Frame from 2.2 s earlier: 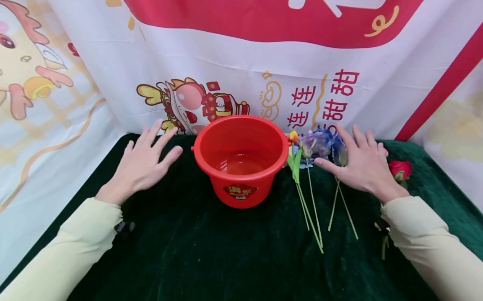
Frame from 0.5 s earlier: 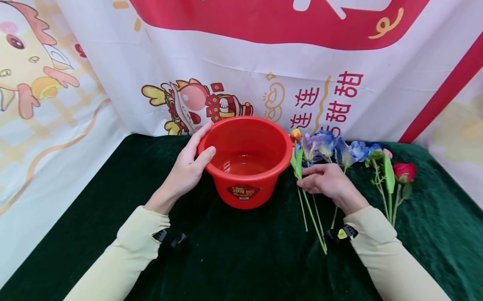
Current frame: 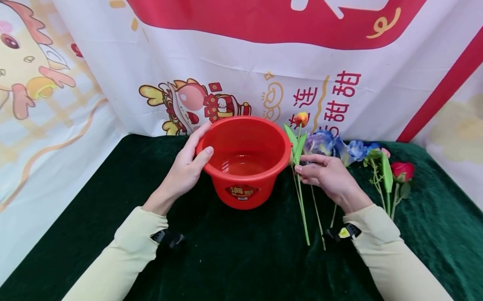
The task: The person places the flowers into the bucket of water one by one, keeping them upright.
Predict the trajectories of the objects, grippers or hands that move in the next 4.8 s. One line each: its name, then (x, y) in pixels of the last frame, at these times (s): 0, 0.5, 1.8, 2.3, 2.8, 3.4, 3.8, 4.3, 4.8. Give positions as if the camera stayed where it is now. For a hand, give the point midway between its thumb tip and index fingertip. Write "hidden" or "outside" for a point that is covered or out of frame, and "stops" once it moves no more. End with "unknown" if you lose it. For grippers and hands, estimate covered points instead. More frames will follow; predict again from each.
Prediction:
orange-yellow tulip with green leaves: (297, 158) (306, 145) (311, 100) (272, 110) (252, 123) (234, 130) stops
right hand: (293, 162) (300, 151) (303, 104) (267, 115) (249, 129) (245, 133) (254, 124) (294, 129) (293, 161)

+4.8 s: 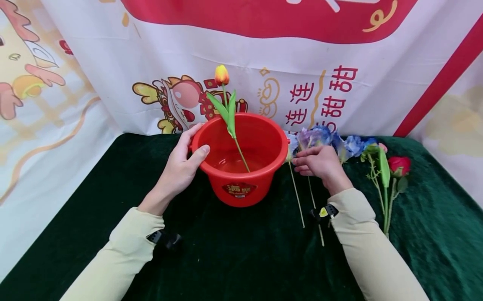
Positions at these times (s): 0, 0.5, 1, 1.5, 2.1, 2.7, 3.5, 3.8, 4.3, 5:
blue iris flower: (291, 146) (291, 146) (290, 143) (292, 127) (295, 107) (285, 95) (239, 63) (241, 55) (216, 96) (220, 111)
right hand: (290, 158) (287, 167) (287, 164) (286, 150) (290, 130) (286, 119) (245, 91) (244, 87) (224, 123) (228, 139)

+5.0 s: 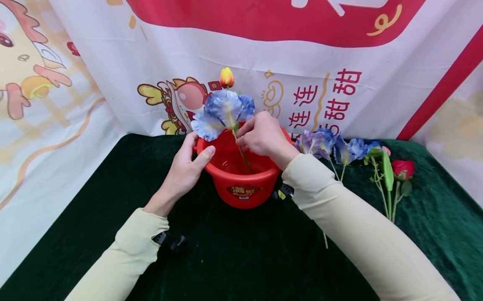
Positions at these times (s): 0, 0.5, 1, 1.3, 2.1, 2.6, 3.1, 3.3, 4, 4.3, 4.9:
purple iris flower: (309, 144) (309, 144) (309, 144) (309, 144) (309, 144) (309, 144) (309, 144) (316, 145) (312, 132) (311, 124) (307, 106)
left hand: (207, 140) (207, 138) (203, 145) (203, 149) stops
right hand: (233, 140) (240, 131) (302, 121) (313, 133) (311, 162) (310, 168) (306, 171) (305, 170) (301, 160) (302, 153) (298, 137)

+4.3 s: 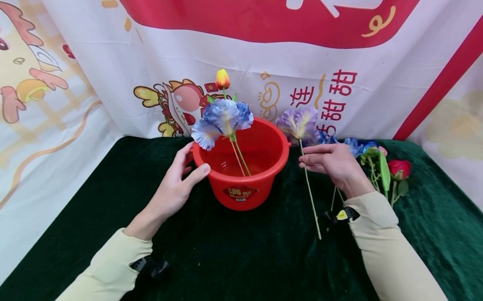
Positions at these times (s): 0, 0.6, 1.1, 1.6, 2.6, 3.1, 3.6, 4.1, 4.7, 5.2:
purple iris flower: (299, 125) (293, 108) (270, 82) (245, 54) (238, 45) (218, 55) (199, 101) (206, 99) (173, 132) (173, 132)
right hand: (298, 154) (294, 138) (276, 111) (251, 87) (240, 82) (224, 105) (218, 140) (225, 138) (234, 137) (288, 118)

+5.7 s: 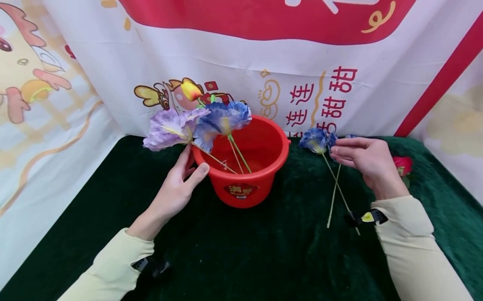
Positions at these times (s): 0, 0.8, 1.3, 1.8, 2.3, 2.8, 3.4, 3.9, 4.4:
blue iris flower: (342, 148) (342, 148) (341, 148) (341, 140) (345, 127) (343, 125) (335, 116) (324, 108) (294, 66)
right hand: (329, 143) (337, 163) (335, 167) (334, 157) (336, 146) (330, 146) (325, 138) (315, 131) (288, 96)

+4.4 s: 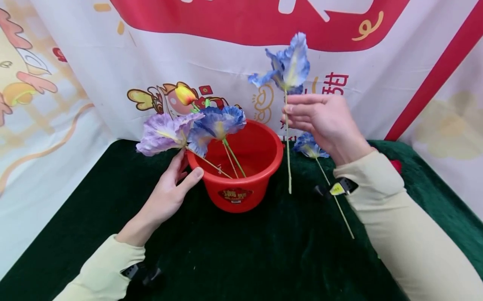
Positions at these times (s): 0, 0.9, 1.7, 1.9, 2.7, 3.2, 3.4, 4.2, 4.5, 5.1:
blue iris flower: (288, 72) (233, 57) (196, 106) (209, 109) (198, 124) stops
blue iris flower: (309, 146) (309, 146) (309, 146) (309, 146) (309, 146) (309, 146) (309, 146) (309, 146) (310, 147) (315, 136)
right hand: (282, 101) (231, 98) (210, 138) (218, 142) (228, 141) (298, 136) (316, 147) (324, 172) (320, 174) (316, 166)

